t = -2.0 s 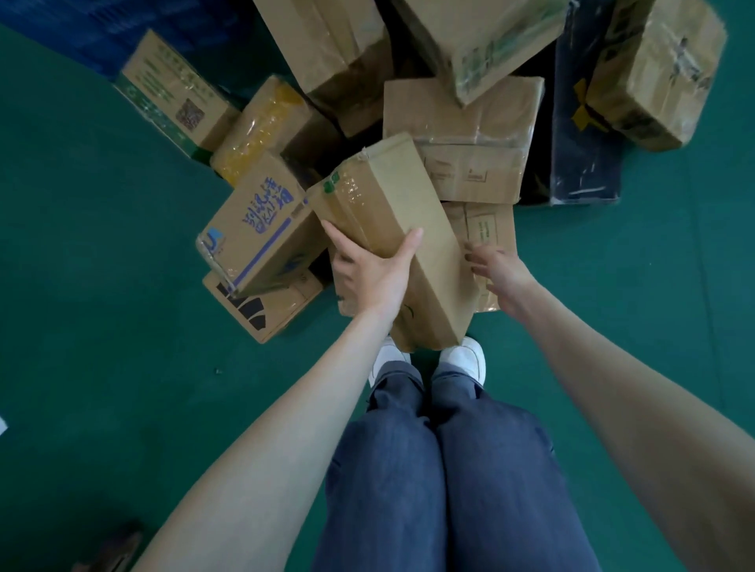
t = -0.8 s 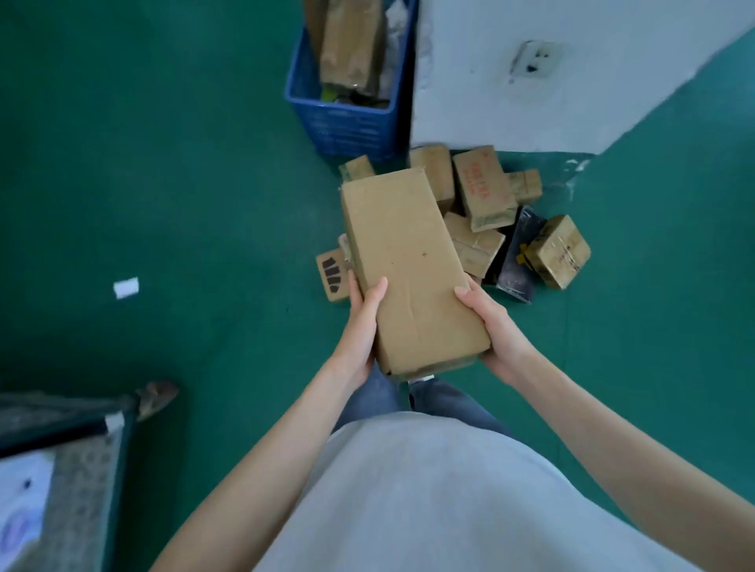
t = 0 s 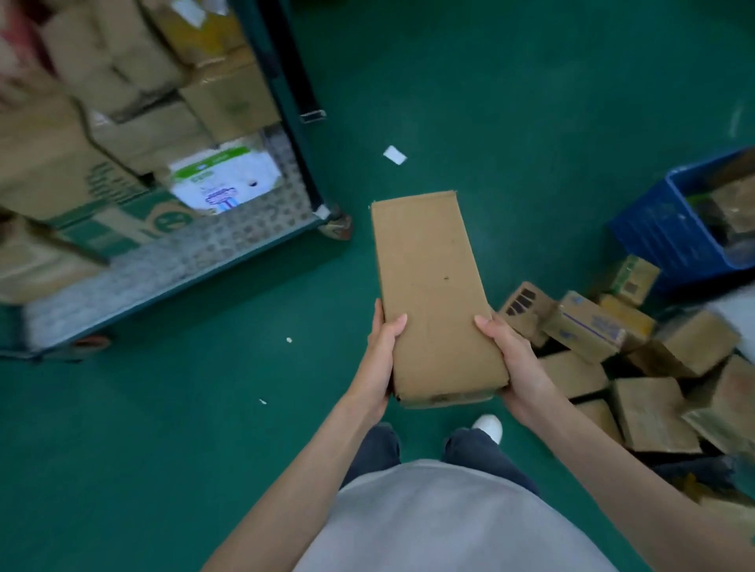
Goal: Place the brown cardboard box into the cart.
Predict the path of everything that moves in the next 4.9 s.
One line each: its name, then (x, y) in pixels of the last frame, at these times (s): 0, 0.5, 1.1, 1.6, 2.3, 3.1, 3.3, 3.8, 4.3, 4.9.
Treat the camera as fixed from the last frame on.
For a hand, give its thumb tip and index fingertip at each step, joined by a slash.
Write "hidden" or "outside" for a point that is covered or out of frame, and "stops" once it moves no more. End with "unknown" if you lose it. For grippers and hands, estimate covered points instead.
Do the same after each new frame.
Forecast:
long brown cardboard box: (434, 297) (223, 240) (82, 83) outside outside outside outside outside (5, 2) (5, 2)
left hand: (410, 316)/(400, 293) (195, 259)/(204, 248) (59, 104)/(70, 106) outside outside (5, 78)/(10, 62) (0, 79)/(7, 62) outside/(0, 59) outside (59, 151)/(61, 157)
right hand: (473, 320)/(463, 304) (257, 244)/(256, 235) (115, 81)/(125, 83) outside/(18, 45) outside outside (5, 31)/outside (6, 30)/outside (6, 53)/outside (89, 187)/(76, 173)

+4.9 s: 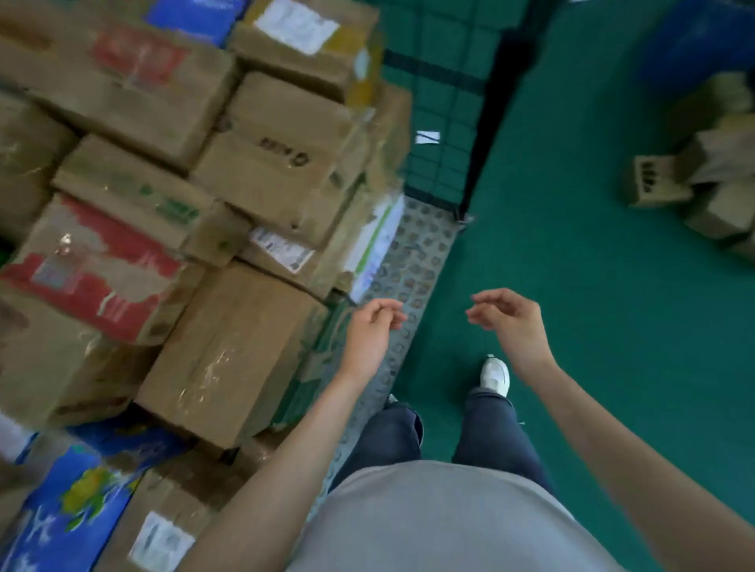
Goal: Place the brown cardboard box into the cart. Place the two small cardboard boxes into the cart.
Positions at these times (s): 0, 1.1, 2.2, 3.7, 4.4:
small cardboard box with blue print: (720, 157) (720, 157) (720, 157) outside outside
left hand: (384, 308)/(402, 311) outside outside outside outside
right hand: (484, 314)/(474, 306) outside outside outside outside

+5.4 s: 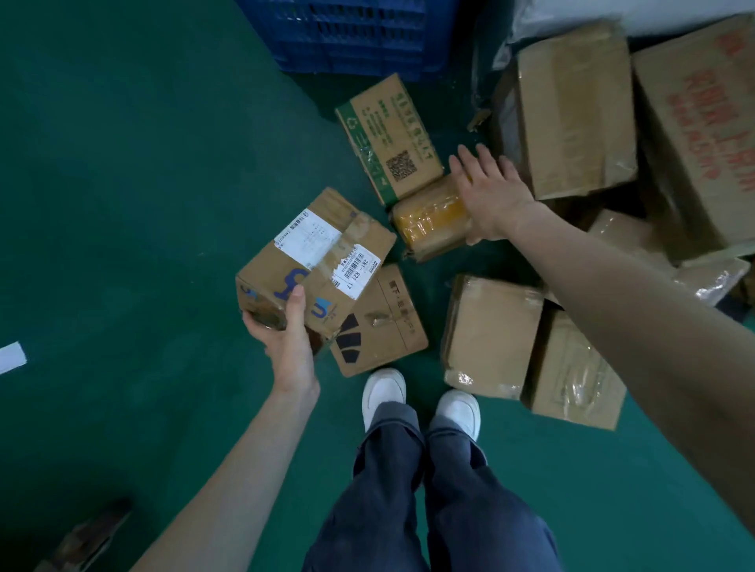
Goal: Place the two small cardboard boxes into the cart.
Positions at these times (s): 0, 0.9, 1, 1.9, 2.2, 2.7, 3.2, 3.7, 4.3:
small cardboard box with blue print: (316, 265) (157, 534) outside hidden hidden hidden hidden hidden hidden
small cardboard box with yellow tape: (439, 216) (602, 378) (718, 559) outside outside hidden hidden hidden outside
left hand: (303, 289)/(248, 305) outside unknown
right hand: (470, 244)/(456, 154) (709, 533)/outside outside unknown

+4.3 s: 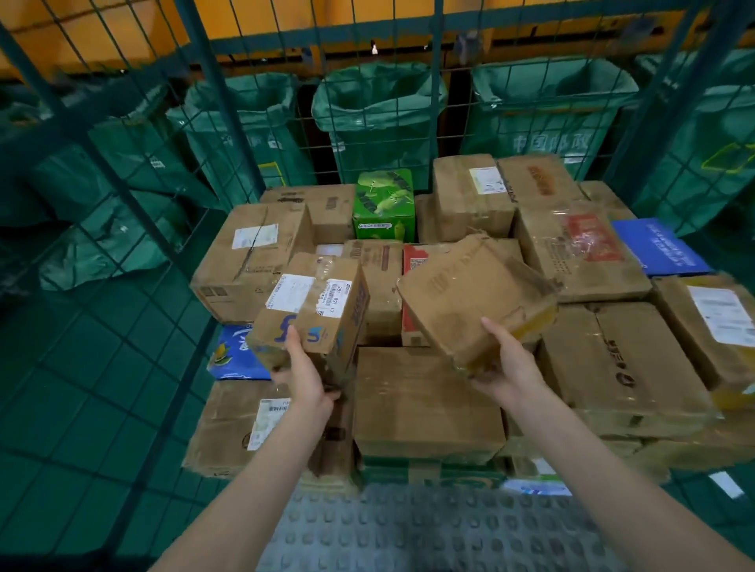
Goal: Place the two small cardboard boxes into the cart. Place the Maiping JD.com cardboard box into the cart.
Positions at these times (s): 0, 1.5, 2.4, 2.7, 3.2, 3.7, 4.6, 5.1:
small cardboard box with blue print: (310, 315) (323, 235) (320, 237) (320, 237) (320, 237) hidden hidden hidden
small cardboard box with yellow tape: (477, 301) (423, 263) (402, 249) (396, 248) (396, 248) (396, 248) hidden hidden
left hand: (293, 322)/(306, 338) (318, 247)/(328, 257) (284, 274)/(295, 271) (298, 296)/(311, 293) (352, 371)/(364, 377) (478, 562)/outside unknown
right hand: (477, 316)/(494, 329) (402, 249)/(412, 274) (381, 250)/(388, 271) (394, 281)/(388, 279) (445, 438)/(439, 428) outside unknown

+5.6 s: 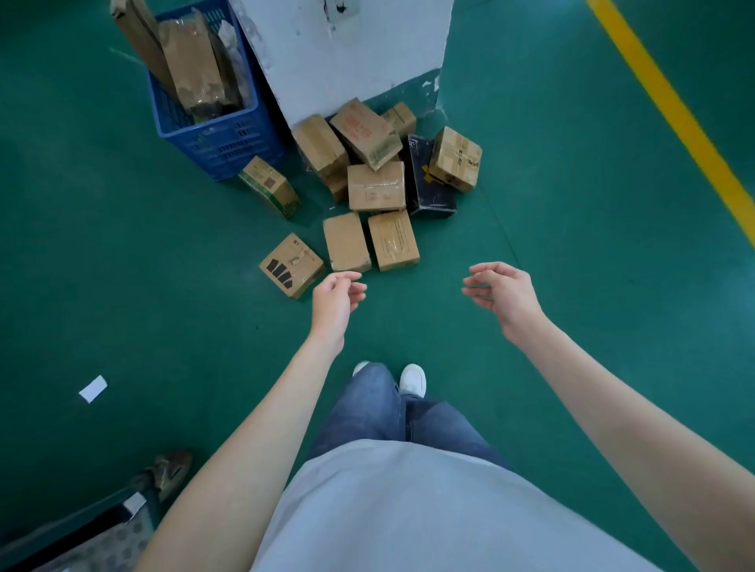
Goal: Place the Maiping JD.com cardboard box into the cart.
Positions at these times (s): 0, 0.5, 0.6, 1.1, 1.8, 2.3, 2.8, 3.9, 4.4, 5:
JD.com cardboard box with red print: (366, 132) (366, 132) (366, 132) (366, 132) (373, 124) (371, 86) (371, 119) (310, 547) outside outside
left hand: (342, 287)/(359, 280) (326, 156)/(341, 147) (325, 133)/(338, 125) (340, 131)/(335, 138) (363, 131)/(373, 135) (356, 96)/(359, 102) (337, 123)/(345, 134) outside outside outside
right hand: (477, 282)/(471, 275) (443, 131)/(434, 122) (435, 110)/(427, 103) (405, 107)/(407, 104) (391, 120)/(391, 124) (408, 95)/(405, 99) (397, 74)/(399, 98) (300, 479)/(294, 470) outside outside

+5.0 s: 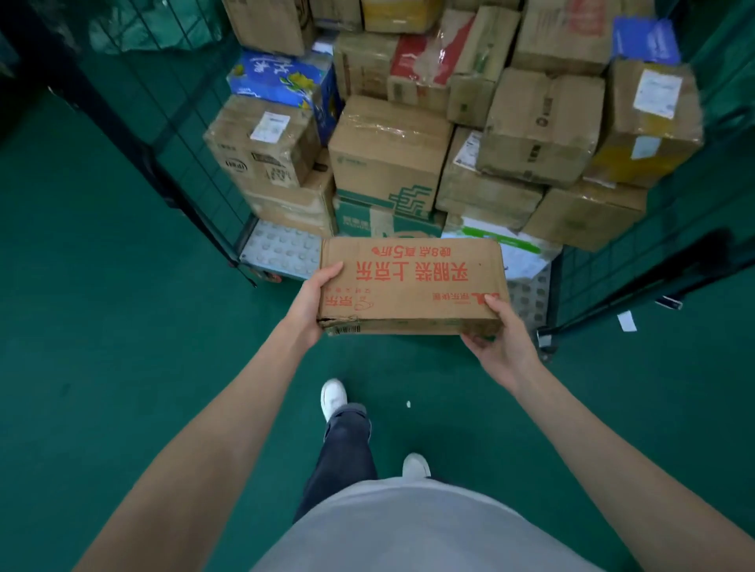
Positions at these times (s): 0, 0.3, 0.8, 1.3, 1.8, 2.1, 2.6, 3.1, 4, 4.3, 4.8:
JD.com cardboard box with red print: (413, 284) (358, 198) (329, 107) (329, 81) (318, 83) (306, 65) (312, 65) (314, 65) (315, 66) (318, 72) (322, 87)
left hand: (343, 268)/(358, 273) (300, 182)/(312, 190) (279, 92)/(287, 119) (288, 107)/(291, 101) (298, 99)/(280, 102) (305, 100)/(280, 85) (317, 106)/(298, 81) (317, 106)/(297, 82) (316, 113)/(297, 84) (322, 123)/(303, 94) (325, 137)/(308, 109)
right hand: (480, 298)/(478, 294) (421, 215)/(423, 215) (389, 115)/(389, 117) (370, 59)/(380, 82) (363, 89)/(379, 88) (365, 141)/(369, 126) (378, 160)/(375, 139) (387, 165)/(375, 142) (392, 169)/(379, 142) stops

